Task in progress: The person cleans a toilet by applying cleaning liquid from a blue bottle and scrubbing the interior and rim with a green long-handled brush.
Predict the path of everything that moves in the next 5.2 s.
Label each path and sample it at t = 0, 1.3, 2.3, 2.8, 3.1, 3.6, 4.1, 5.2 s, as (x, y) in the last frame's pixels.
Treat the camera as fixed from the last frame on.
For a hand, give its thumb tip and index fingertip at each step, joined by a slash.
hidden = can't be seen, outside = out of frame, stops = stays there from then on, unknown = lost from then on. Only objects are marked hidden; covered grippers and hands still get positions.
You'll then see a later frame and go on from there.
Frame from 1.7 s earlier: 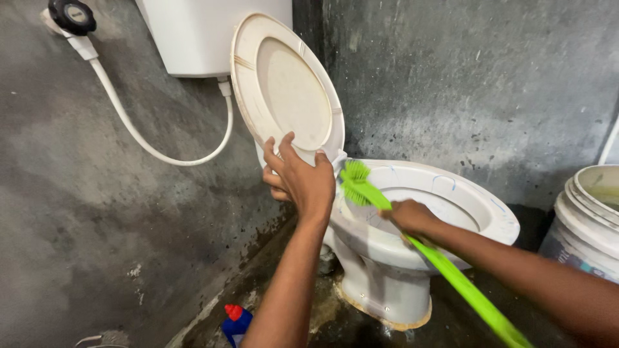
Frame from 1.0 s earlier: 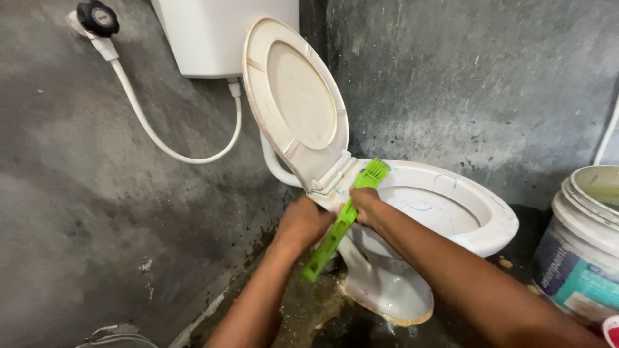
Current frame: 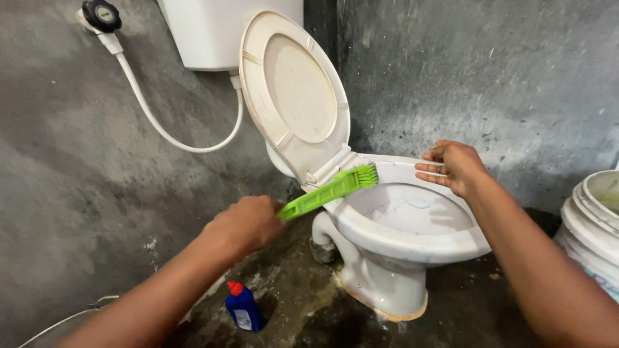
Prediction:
green long-handled toilet brush: (315, 199) (311, 217) (314, 200) (304, 201) (315, 194) (299, 200) (333, 168) (324, 160)
left hand: (281, 225)/(284, 213) (273, 251)/(270, 229) (282, 240)/(281, 222) (266, 239)/(264, 221) (279, 233)/(277, 217) (259, 242)/(255, 225) (308, 194)/(307, 189) (291, 190)/(296, 186)
right hand: (436, 151)/(437, 144) (416, 152)/(415, 147) (422, 149)/(421, 144) (429, 142)/(429, 137) (432, 146)/(431, 140) (444, 138)/(443, 131) (453, 139)/(453, 135) (445, 136)/(442, 133)

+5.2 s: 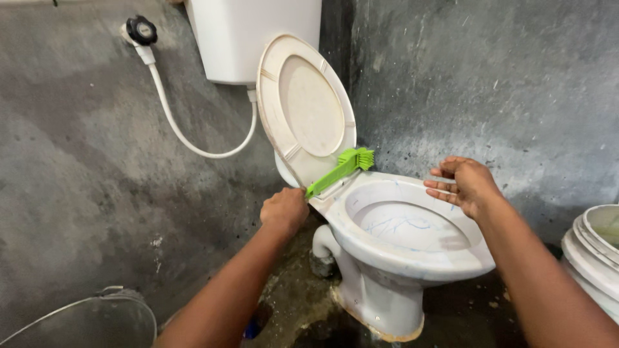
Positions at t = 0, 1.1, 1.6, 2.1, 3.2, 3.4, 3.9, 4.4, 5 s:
green long-handled toilet brush: (331, 178) (279, 213) (333, 176) (292, 210) (363, 206) (382, 222) (378, 244) (378, 275) (433, 261)
left hand: (297, 204)/(302, 201) (234, 250)/(235, 233) (308, 194)/(308, 194) (258, 241)/(258, 225) (352, 227)/(350, 236) (315, 172)/(303, 162) (305, 140)/(274, 117) (323, 139)/(295, 114) (326, 134)/(295, 110)
right hand: (447, 163)/(444, 160) (440, 162)/(439, 159) (424, 167)/(426, 163) (414, 167)/(418, 161) (353, 205)/(350, 212) (375, 221)/(386, 240) (371, 251)/(387, 234) (367, 280)/(378, 253) (461, 292)/(464, 270)

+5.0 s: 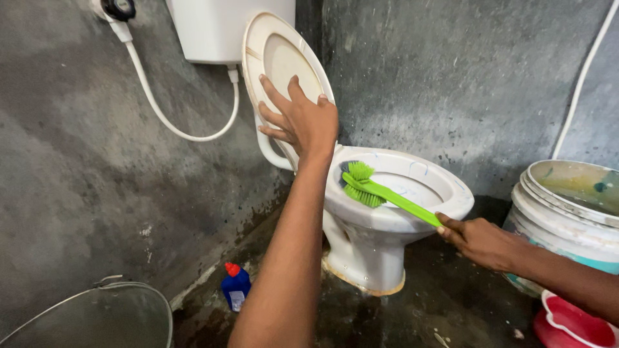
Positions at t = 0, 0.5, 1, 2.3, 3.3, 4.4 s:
green long-handled toilet brush: (418, 211) (428, 220) (515, 203) (411, 166) (382, 167) (411, 164)
left hand: (323, 100)/(293, 79) (365, 111)/(340, 90) (420, 125)/(399, 104) (354, 144)/(336, 129) (355, 165)/(359, 187) (328, 126)/(315, 128)
right hand: (444, 231)/(443, 215) (448, 237)/(441, 217) (534, 219)/(534, 207) (411, 168)/(416, 176) (370, 170)/(379, 170) (406, 154)/(415, 160)

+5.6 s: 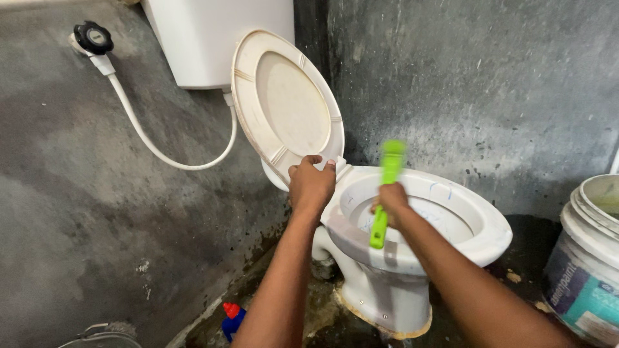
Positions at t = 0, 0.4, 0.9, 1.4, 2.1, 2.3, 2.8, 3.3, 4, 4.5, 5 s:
green long-handled toilet brush: (387, 192) (376, 201) (379, 202) (382, 204) (404, 209) (407, 210) (391, 205) (389, 211) (532, 181) (470, 148) (546, 143)
left hand: (331, 163)/(317, 160) (337, 161)/(321, 158) (339, 164)/(322, 161) (356, 167)/(338, 162) (362, 166)/(346, 161) (361, 166)/(344, 163) (359, 166)/(343, 162) (365, 165)/(348, 159) (387, 160)/(371, 156) (385, 157)/(372, 155) (395, 157)/(384, 154)
right hand: (380, 187)/(379, 187) (365, 200)/(366, 197) (370, 202)/(368, 201) (383, 199)/(374, 201) (377, 215)/(388, 217) (380, 212)/(395, 217) (384, 208)/(391, 208) (388, 205)/(383, 209) (587, 182)/(588, 175) (466, 152)/(470, 154) (541, 146)/(552, 141)

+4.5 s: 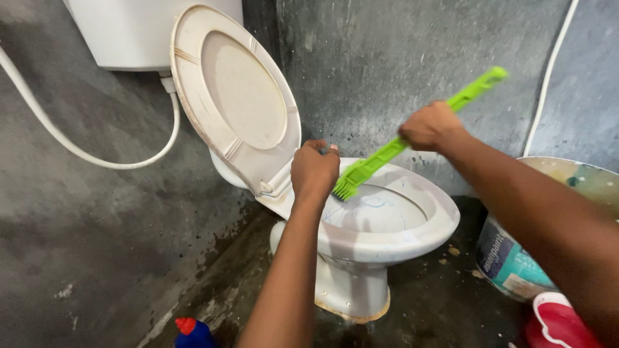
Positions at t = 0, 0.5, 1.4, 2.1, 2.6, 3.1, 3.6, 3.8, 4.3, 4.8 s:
green long-handled toilet brush: (414, 135) (477, 129) (424, 182) (307, 225) (310, 225) (290, 251) (280, 241) (294, 215) (269, 210) (278, 209)
left hand: (335, 147)/(322, 146) (345, 147)/(334, 145) (310, 147)/(300, 144) (269, 142)/(258, 138) (263, 146)/(254, 142) (259, 142)/(247, 138) (258, 147)/(248, 144) (285, 195)/(265, 210) (246, 246)/(223, 241) (238, 241)/(229, 244)
right hand: (411, 139)/(414, 141) (474, 131)/(482, 126) (411, 176)/(422, 180) (299, 216)/(296, 219) (300, 225)/(297, 226) (280, 244)/(276, 248) (269, 241)/(270, 240) (292, 204)/(284, 208) (256, 197)/(245, 202) (292, 223)/(294, 189)

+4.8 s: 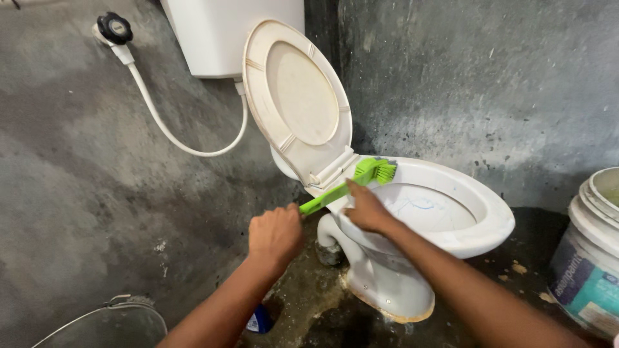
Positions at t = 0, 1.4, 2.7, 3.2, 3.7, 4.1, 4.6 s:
green long-handled toilet brush: (333, 194) (319, 170) (342, 195) (323, 176) (276, 203) (331, 176) (289, 222)
left hand: (297, 216)/(289, 218) (289, 164)/(283, 164) (321, 180)/(317, 180) (298, 168)/(291, 168) (227, 225)/(221, 222) (302, 193)/(297, 198) (243, 259)/(236, 251)
right hand: (344, 211)/(349, 181) (437, 146)/(448, 123) (444, 148)/(459, 128) (438, 155)/(453, 132) (438, 151)/(451, 129) (445, 153)/(458, 130) (451, 151)/(466, 129)

